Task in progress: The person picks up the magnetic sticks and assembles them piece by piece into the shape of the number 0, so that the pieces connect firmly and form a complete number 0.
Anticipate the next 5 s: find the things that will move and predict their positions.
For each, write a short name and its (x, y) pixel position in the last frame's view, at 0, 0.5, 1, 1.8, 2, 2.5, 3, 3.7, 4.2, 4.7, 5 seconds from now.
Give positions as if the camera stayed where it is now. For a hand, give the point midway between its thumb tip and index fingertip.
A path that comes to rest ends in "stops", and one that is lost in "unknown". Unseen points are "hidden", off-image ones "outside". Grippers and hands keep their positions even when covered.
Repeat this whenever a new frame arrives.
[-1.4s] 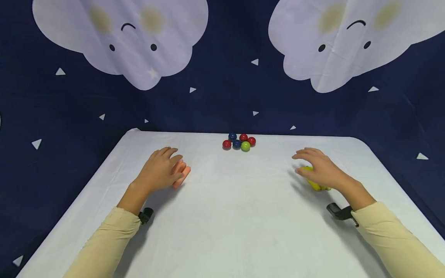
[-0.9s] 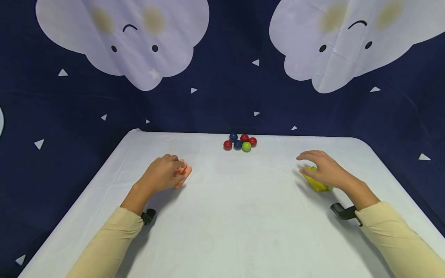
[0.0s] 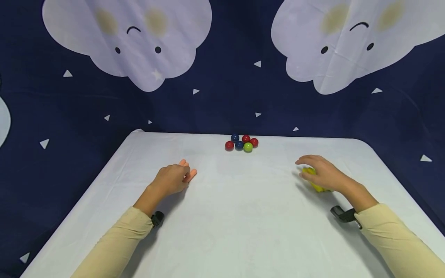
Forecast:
orange magnetic stick: (188, 178) (194, 180) (216, 169) (244, 161) stops
red magnetic ball: (254, 143) (254, 143) (254, 143) (254, 143) (254, 143) (254, 143) (254, 143) (261, 142) (269, 150) (266, 157) (264, 156)
left hand: (185, 182) (191, 181) (212, 170) (243, 162) stops
right hand: (299, 169) (299, 170) (293, 166) (283, 162) (280, 160) (274, 146) (260, 142) (262, 143) (269, 151) (266, 158) (265, 157)

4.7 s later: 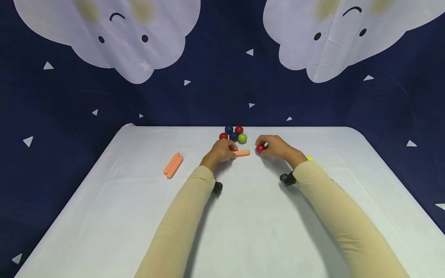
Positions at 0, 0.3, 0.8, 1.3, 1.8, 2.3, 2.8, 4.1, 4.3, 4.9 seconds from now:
red magnetic ball: (223, 137) (223, 137) (223, 137) (223, 137) (223, 137) (223, 137) (224, 137) (222, 140) (220, 141) (213, 151)
left hand: (238, 155) (238, 155) (233, 151) (234, 150) (238, 151) (239, 150) (222, 137) (223, 139) (221, 140) (215, 151)

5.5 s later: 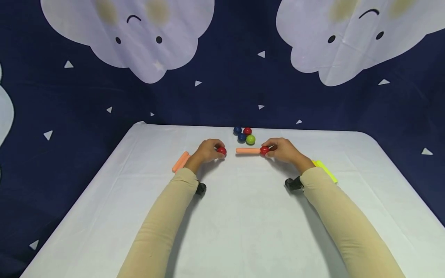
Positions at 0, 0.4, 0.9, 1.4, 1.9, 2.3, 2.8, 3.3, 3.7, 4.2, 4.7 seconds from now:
left hand: (225, 152) (230, 153) (232, 153) (231, 152) (227, 149) (213, 146) (194, 155) (174, 158) (173, 158) (179, 157) (177, 159)
right hand: (265, 151) (264, 152) (263, 152) (261, 152) (260, 151) (259, 152) (255, 146) (232, 148) (229, 148) stops

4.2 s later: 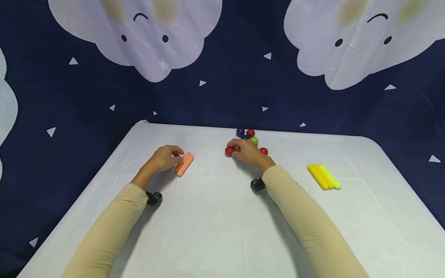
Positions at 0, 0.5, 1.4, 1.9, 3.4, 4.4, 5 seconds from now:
orange magnetic stick: (183, 161) (180, 160) (178, 154) (203, 161) (226, 165) stops
left hand: (182, 157) (179, 159) (180, 152) (204, 158) (228, 163) (227, 163) (226, 148)
right hand: (232, 150) (231, 150) (230, 149) (230, 149) (231, 149) (232, 147) (254, 139)

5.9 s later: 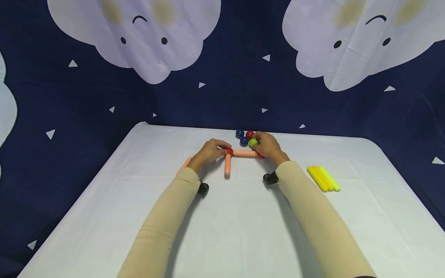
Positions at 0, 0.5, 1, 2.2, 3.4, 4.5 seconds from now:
green magnetic ball: (253, 143) (254, 142) (256, 138) (233, 186) (226, 181) (228, 180)
right hand: (255, 141) (256, 141) (257, 138) (233, 186) (229, 183) (231, 181)

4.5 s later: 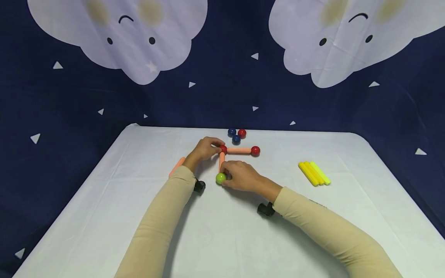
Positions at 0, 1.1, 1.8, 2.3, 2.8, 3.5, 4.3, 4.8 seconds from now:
orange magnetic stick: (177, 167) (177, 167) (177, 167) (177, 168) (179, 171) (185, 184) (213, 195) (220, 198)
left hand: (223, 147) (210, 145) (180, 155) (179, 163) (183, 164) (191, 177) (218, 186) (222, 189)
right hand: (223, 180) (227, 172) (226, 148) stops

